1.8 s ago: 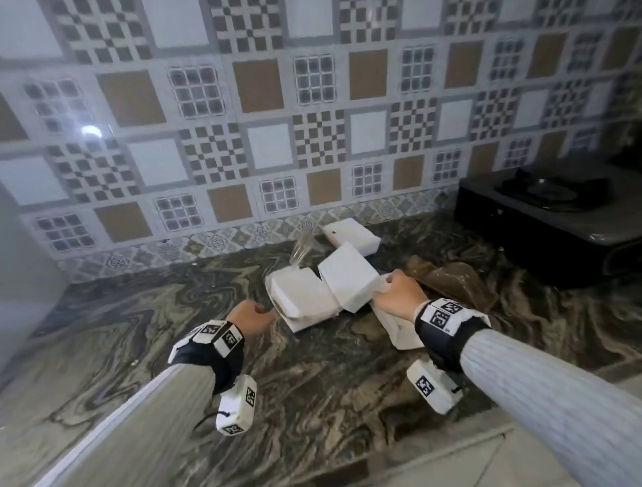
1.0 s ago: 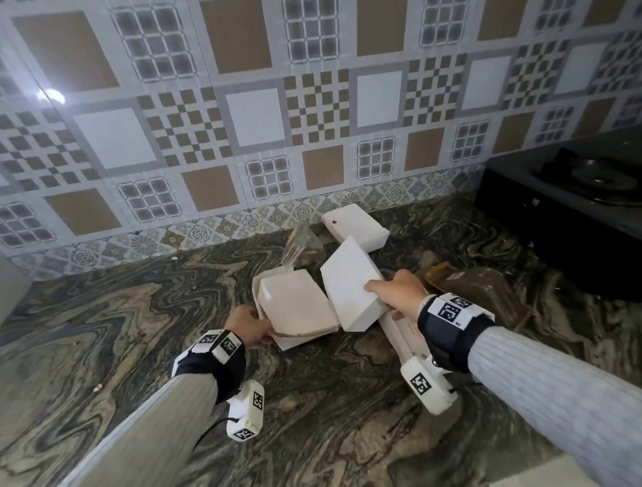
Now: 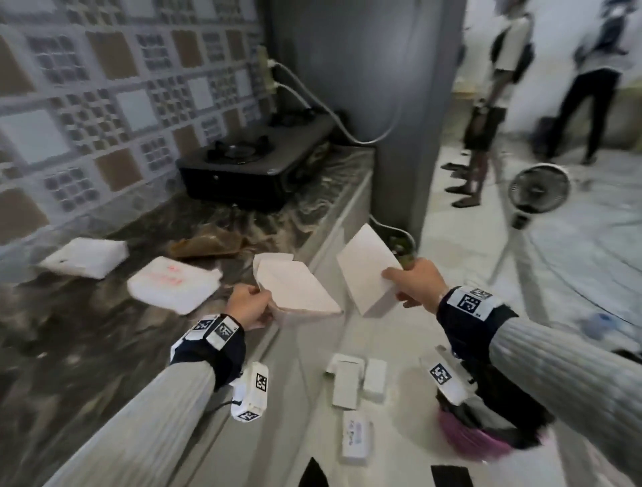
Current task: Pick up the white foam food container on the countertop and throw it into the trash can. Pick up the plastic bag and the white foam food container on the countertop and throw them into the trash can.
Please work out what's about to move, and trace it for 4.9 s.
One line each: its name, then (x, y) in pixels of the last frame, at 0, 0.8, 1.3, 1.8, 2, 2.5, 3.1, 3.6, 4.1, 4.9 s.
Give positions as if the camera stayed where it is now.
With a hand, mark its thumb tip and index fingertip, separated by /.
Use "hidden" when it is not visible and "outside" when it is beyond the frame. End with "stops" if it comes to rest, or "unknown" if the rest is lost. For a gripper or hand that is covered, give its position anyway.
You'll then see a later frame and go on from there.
off-white food container with loose flap: (294, 288) (507, 316) (517, 339) hidden hidden hidden hidden hidden hidden hidden
plain white food container: (368, 269) (564, 330) (539, 345) hidden hidden hidden hidden hidden hidden hidden
white food container with dark spot: (86, 257) (86, 257) (86, 257) (86, 257) (86, 257) (86, 257) (78, 254) (75, 252) (71, 234) (369, 252)
clear plastic bag: (23, 305) (23, 305) (23, 305) (23, 305) (23, 305) (23, 305) (23, 313) (17, 311) (3, 294) (294, 250)
left hand: (269, 296)/(269, 302) (490, 312)/(472, 307) (453, 308)/(438, 308) (277, 302)/(270, 304) (167, 318)/(164, 322) outside (30, 300)/outside (25, 298)/outside outside (280, 264)/(270, 255)
right hand: (383, 272)/(392, 281) (572, 329)/(585, 341) (525, 310)/(534, 313) (336, 288)/(340, 286) (244, 286)/(256, 289) (103, 259)/(108, 257) (76, 272)/(94, 241) (75, 268)/(92, 239) (69, 259)/(95, 222) (355, 288)/(396, 261)

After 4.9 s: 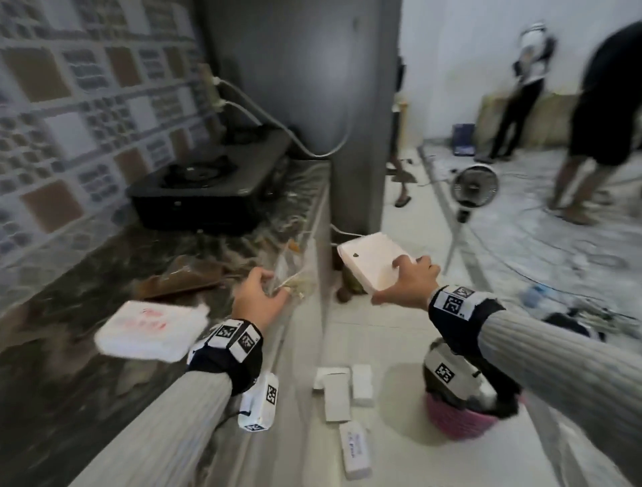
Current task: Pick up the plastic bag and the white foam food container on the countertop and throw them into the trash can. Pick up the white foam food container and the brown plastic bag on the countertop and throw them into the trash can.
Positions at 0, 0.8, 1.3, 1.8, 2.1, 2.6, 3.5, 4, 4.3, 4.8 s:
white food container with dark spot: (375, 262) (505, 347) (483, 372) stops
clear plastic bag: (292, 271) (485, 307) hidden hidden hidden hidden hidden hidden hidden hidden
white food container with red print: (150, 330) (150, 330) (150, 330) (150, 330) (150, 330) (150, 330) (165, 332) (170, 333) (173, 330) (304, 303)
brown plastic bag: (179, 280) (179, 280) (179, 280) (179, 280) (179, 280) (179, 280) (171, 289) (176, 289) (205, 287) (356, 287)
left hand: (291, 288)/(277, 281) (483, 302)/(470, 296) (468, 306)/(451, 301) (368, 288)/(353, 283) (248, 294)/(234, 290) (129, 335)/(103, 336) (144, 318)/(122, 334) (128, 308)/(111, 317) (129, 306)/(116, 309) (283, 282)/(270, 278)
right hand: (369, 300)/(398, 267) (531, 327)/(557, 315) (509, 312)/(522, 304) (408, 292)/(412, 278) (303, 293)/(309, 277) (217, 287)/(226, 268) (184, 292)/(189, 263) (187, 296)/(200, 268) (211, 298)/(229, 262) (359, 308)/(388, 283)

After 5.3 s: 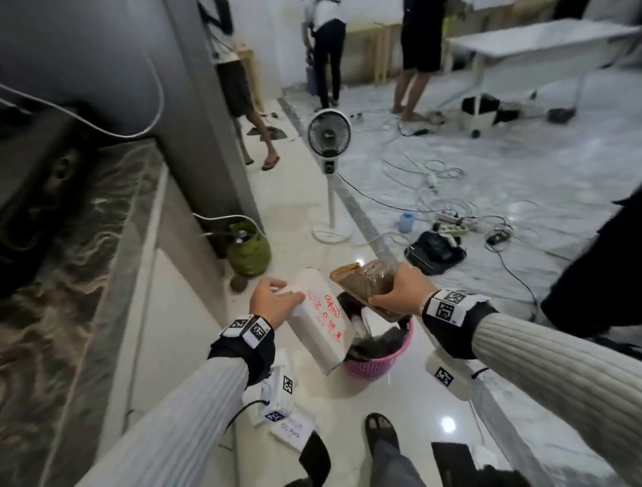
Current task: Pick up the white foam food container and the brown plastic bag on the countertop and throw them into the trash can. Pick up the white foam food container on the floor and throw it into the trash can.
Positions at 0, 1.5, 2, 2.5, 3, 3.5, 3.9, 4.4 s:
white food container with red print: (321, 319) (351, 321) stops
brown plastic bag: (366, 283) (369, 316) stops
plain white food container: (256, 395) (256, 395) (256, 395) (256, 395) (259, 397) (265, 412) (274, 390) (311, 327)
white CC Pack food container: (293, 429) (293, 429) (293, 429) (293, 429) (292, 428) (302, 428) (311, 384) (349, 328)
left hand: (303, 295)/(288, 286) (258, 335)/(247, 337) (249, 385)/(238, 388) (259, 393)/(246, 390) (256, 388)/(244, 375) (257, 402)/(250, 395) (264, 386)/(250, 377) (303, 326)/(293, 307)
right hand: (366, 303)/(392, 284) (317, 326)/(329, 323) (290, 386)/(300, 383) (295, 429)/(312, 415) (296, 436)/(311, 413) (305, 434)/(317, 421) (309, 392)/(324, 380) (347, 329)/(368, 324)

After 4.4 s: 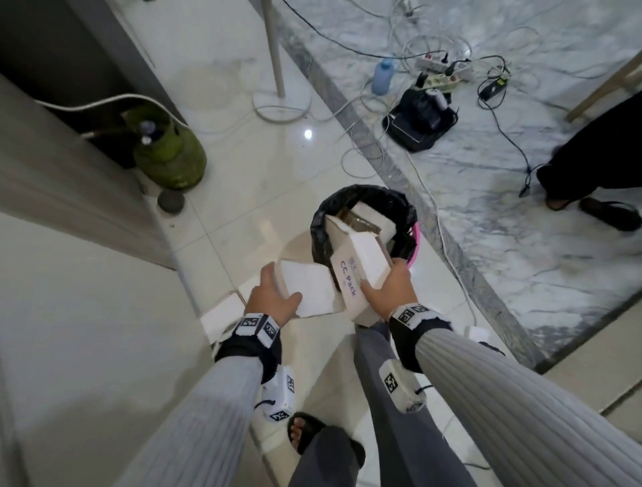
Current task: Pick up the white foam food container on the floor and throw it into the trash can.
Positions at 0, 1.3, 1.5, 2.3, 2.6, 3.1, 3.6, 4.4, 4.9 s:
plain white food container: (308, 288) (365, 259) (362, 264) stops
white CC Pack food container: (361, 275) (396, 257) (394, 241) hidden hidden hidden hidden (380, 276) (380, 276)
white food container with handwriting: (223, 317) (223, 317) (223, 317) (223, 317) (228, 311) (239, 328) (241, 298) (293, 223) (376, 163)
plain white food container: (260, 297) (260, 297) (260, 297) (260, 297) (260, 297) (258, 298) (275, 277) (332, 191) (408, 180)
left hand: (298, 293)/(272, 262) (364, 268)/(355, 252) (315, 288)/(308, 274) (229, 306)/(213, 301) (236, 322)/(211, 300) (228, 315)/(235, 314) (219, 294)/(222, 297) (262, 226)/(266, 232) (352, 164)/(347, 170)
right hand: (362, 281)/(388, 265) (392, 248)/(413, 234) (368, 242)/(383, 234) (260, 305)/(279, 293) (259, 315)/(279, 297) (258, 314)/(276, 302) (276, 290)/(293, 275) (329, 202)/(357, 192) (405, 187)/(430, 180)

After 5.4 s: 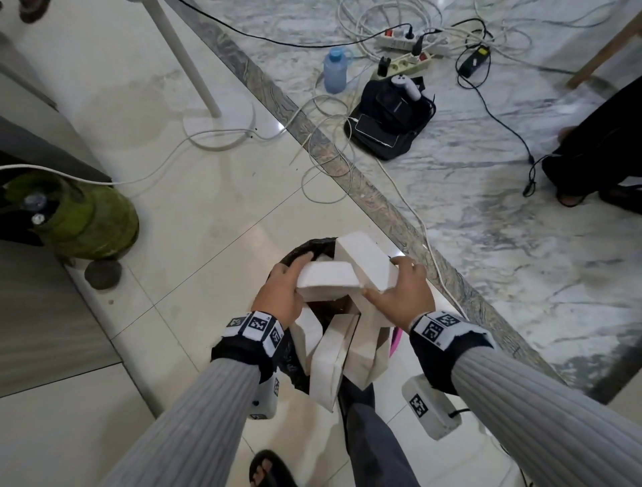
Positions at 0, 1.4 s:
white food container with handwriting: (327, 280) (325, 336)
plain white food container: (366, 271) (359, 296)
left hand: (295, 292)/(310, 254) (319, 421)/(282, 364)
right hand: (364, 291)/(391, 261) (378, 369)/(402, 331)

